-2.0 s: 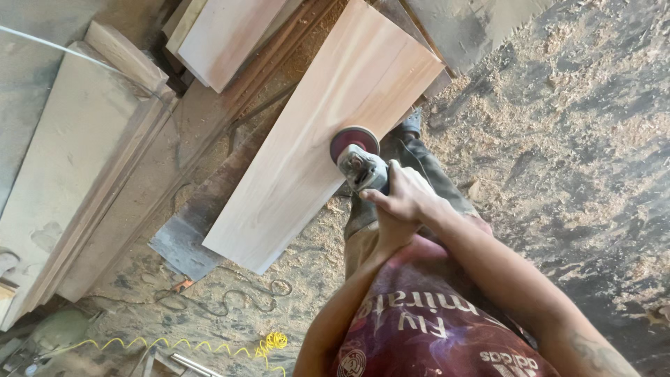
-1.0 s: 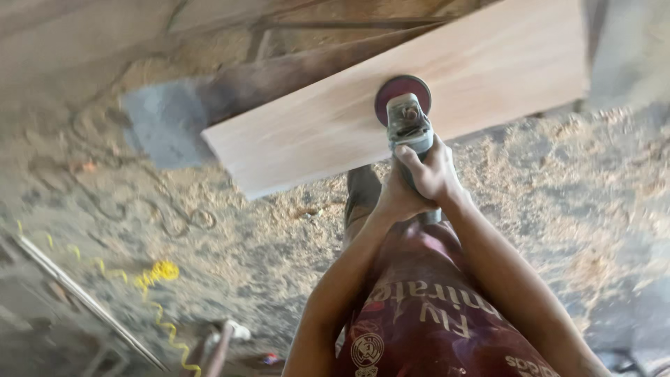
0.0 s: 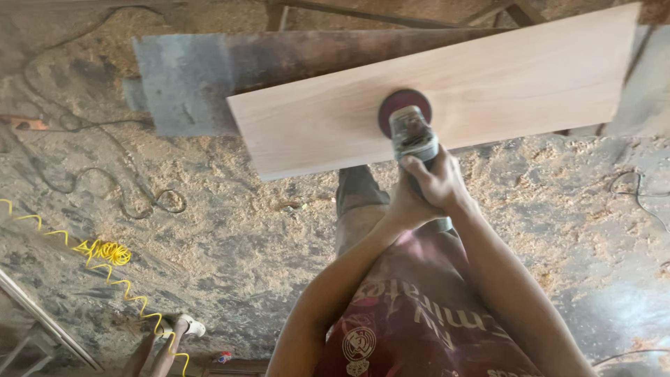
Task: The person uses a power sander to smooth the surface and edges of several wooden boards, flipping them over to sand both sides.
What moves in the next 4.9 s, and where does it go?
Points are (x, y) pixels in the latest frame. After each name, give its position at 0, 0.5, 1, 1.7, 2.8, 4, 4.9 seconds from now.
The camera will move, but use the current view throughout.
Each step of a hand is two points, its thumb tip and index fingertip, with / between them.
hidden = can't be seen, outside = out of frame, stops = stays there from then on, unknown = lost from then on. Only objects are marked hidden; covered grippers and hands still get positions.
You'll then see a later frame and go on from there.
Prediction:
angle grinder with red sanding disc: (416, 145) (625, 134) (589, 237) (533, 245) (548, 293) (393, 189) (490, 194)
long pale wooden board: (440, 99) (440, 99) (440, 99) (434, 93) (385, 107) (550, 104) (582, 107)
left hand: (456, 209)/(433, 158) (603, 207)/(588, 149) (372, 162)/(351, 126) (260, 121)/(258, 128) (233, 94)/(213, 87) (380, 97)/(374, 90) (383, 111)/(367, 97)
right hand: (411, 160)/(416, 145) (629, 140)/(610, 136) (628, 231)/(614, 224) (533, 246)/(537, 224) (515, 287)/(540, 276) (383, 213)/(424, 147) (469, 213)/(548, 151)

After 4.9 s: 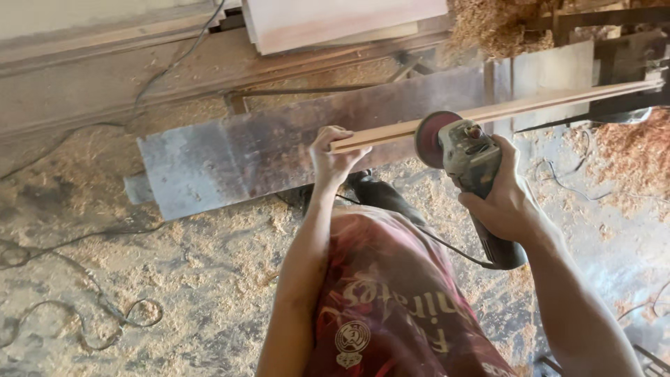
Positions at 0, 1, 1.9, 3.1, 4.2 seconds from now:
angle grinder with red sanding disc: (474, 176) (623, 139) outside (397, 174) outside
long pale wooden board: (500, 111) (483, 116) (474, 118) stops
left hand: (368, 146)/(353, 139) (356, 144)/(344, 137) (351, 146)/(339, 141) (368, 139)/(354, 132) (354, 139)/(344, 139)
right hand: (465, 196)/(500, 134) (609, 153)/(663, 106) (665, 135)/outside (392, 194)/(414, 133) (660, 146)/outside

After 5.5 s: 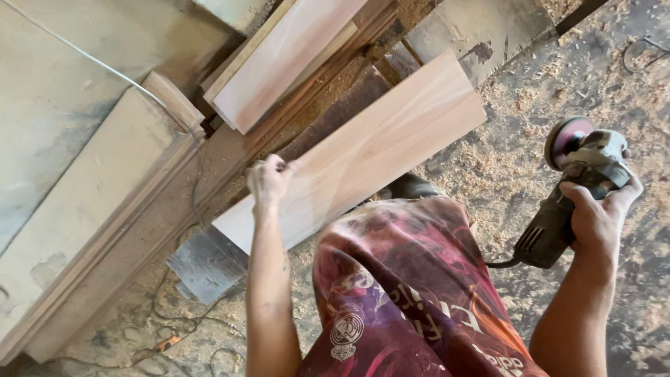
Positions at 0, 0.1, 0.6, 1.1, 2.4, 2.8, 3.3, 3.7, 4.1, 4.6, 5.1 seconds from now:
angle grinder with red sanding disc: (581, 186) (578, 191) (558, 183) (620, 206) (270, 272) (283, 267) (331, 230) (411, 168) (511, 95) (591, 15) (560, 32)
long pale wooden board: (358, 150) (359, 152) (358, 156) (393, 114) (316, 181) (322, 175) (343, 146) (365, 134) (369, 131) (367, 133) (364, 136)
left hand: (298, 165)/(285, 165) (289, 170)/(273, 164) (316, 220)/(310, 189) (312, 192)/(328, 172) (273, 218)/(266, 219) (283, 216)/(270, 217) (286, 212)/(271, 216) (284, 213)/(271, 216) (277, 214)/(269, 217) stops
right hand: (569, 195)/(620, 175) (570, 196)/(620, 175) (546, 194)/(605, 170) (621, 204)/(638, 178) (288, 289)/(254, 246) (296, 284)/(267, 239) (340, 249)/(324, 195) (411, 192)/(417, 124) (500, 120)/(535, 35) (574, 40)/outside (544, 55)/outside

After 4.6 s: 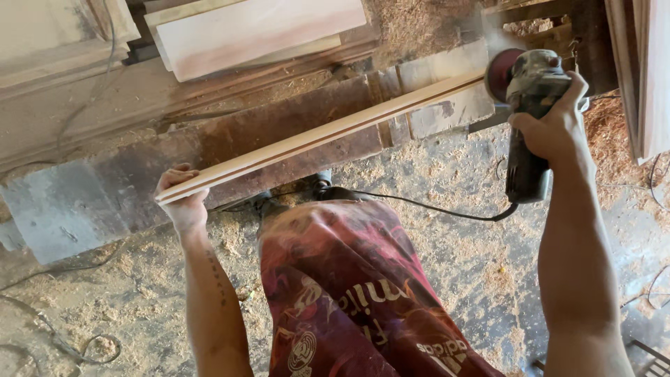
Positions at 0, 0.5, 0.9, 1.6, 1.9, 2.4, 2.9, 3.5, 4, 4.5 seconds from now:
angle grinder with red sanding disc: (534, 110) (515, 112) (387, 151) (492, 125) (539, 107) (453, 123) (315, 170) (193, 215) (301, 183) (533, 109)
long pale wooden board: (337, 130) (334, 130) (352, 122) (347, 122) (346, 121) (365, 109) (328, 125) (297, 137) (330, 122) (341, 117)
left hand: (204, 175)/(191, 176) (205, 176)/(191, 176) (204, 176)/(191, 175) (197, 175)/(185, 175) (195, 175)/(184, 176) (202, 173)/(188, 170) (211, 168)/(200, 167) (218, 168)/(199, 160) (215, 170)/(201, 166) (197, 183)/(181, 174)
right hand: (519, 122)/(576, 73) (500, 124)/(556, 78) (386, 175)/(412, 118) (483, 143)/(526, 92) (524, 121)/(578, 79) (441, 141)/(485, 91) (313, 190)/(326, 127) (202, 237)/(187, 170) (304, 204)/(312, 137) (517, 120)/(580, 84)

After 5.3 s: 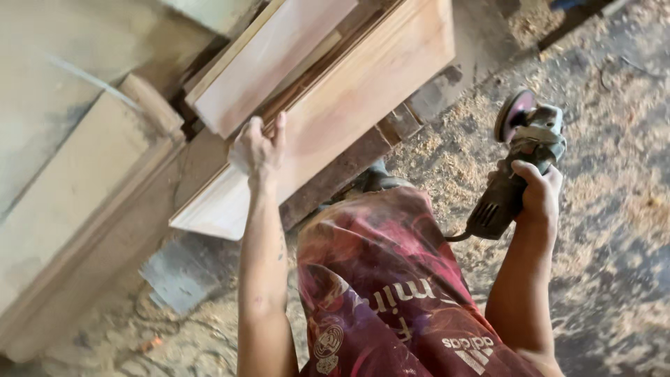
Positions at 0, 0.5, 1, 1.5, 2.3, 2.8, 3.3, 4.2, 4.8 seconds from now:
angle grinder with red sanding disc: (521, 162) (508, 236) (456, 261) (458, 198) (303, 185) (317, 171) (388, 120) (363, 142) (406, 124)
long pale wooden board: (335, 120) (314, 169) (319, 167) (314, 171) stops
left hand: (282, 115)/(266, 135) (269, 158)/(259, 170) (270, 203)/(230, 173) (273, 208)/(234, 182) (340, 216)/(304, 192) (358, 202)/(326, 178) (429, 162)/(390, 137) (405, 171)/(375, 145) (423, 181)/(394, 143)
right hand: (518, 166)/(519, 153) (506, 247)/(511, 213) (491, 288)/(451, 244) (514, 201)/(447, 191) (294, 194)/(301, 179) (303, 179)/(313, 167) (376, 124)/(379, 121) (360, 153)/(368, 139) (396, 126)/(395, 123)

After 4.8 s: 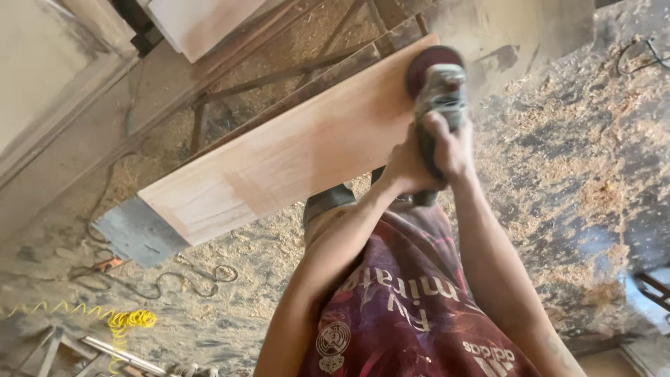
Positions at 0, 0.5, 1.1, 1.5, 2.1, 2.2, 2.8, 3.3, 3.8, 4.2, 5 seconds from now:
angle grinder with red sanding disc: (439, 113) (439, 134) (378, 159) (455, 153) (351, 177) (363, 172) (458, 121) (319, 165) (460, 84) (335, 165) (445, 168)
left hand: (444, 183)/(416, 128) (464, 194)/(437, 144) (428, 205)/(410, 169) (468, 214)/(445, 158) (393, 223)/(380, 188) (405, 220)/(390, 184) (460, 189)/(436, 127) (370, 199)/(354, 170) (458, 157)/(448, 111) (376, 220)/(355, 177) (460, 227)/(438, 170)
right hand: (430, 120)/(427, 112) (425, 145)/(441, 124) (381, 175)/(396, 153) (444, 162)/(452, 145) (343, 194)/(367, 170) (356, 189)/(376, 162) (450, 124)/(450, 113) (316, 186)/(343, 160) (454, 87)/(450, 77) (329, 185)/(346, 161) (437, 177)/(442, 161)

